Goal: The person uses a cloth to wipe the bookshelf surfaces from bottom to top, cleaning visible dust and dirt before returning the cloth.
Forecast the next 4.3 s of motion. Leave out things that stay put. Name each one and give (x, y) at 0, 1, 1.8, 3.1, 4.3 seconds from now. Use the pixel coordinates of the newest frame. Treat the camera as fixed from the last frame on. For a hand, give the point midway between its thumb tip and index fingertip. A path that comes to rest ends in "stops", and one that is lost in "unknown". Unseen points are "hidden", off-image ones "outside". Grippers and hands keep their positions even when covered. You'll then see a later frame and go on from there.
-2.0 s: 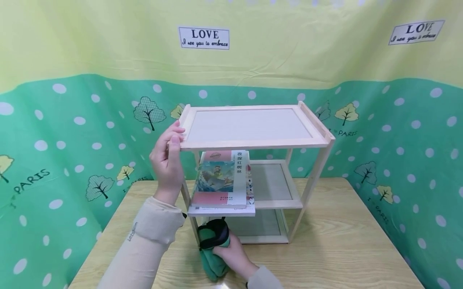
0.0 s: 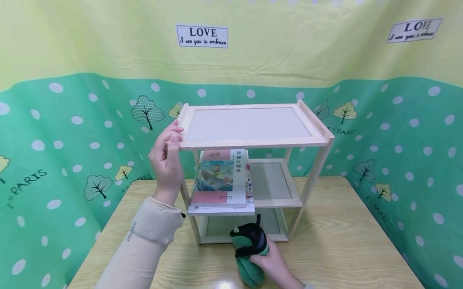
green cloth with black trim: (249, 254) (281, 253) (304, 253) (328, 256) hidden
right hand: (247, 251) (282, 251) (305, 250) (314, 258) unknown

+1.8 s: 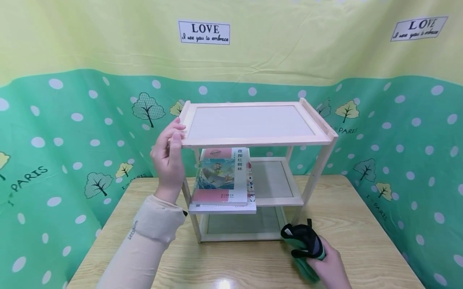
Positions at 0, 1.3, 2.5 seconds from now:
green cloth with black trim: (305, 252) (329, 254) hidden
right hand: (306, 249) (314, 256) unknown

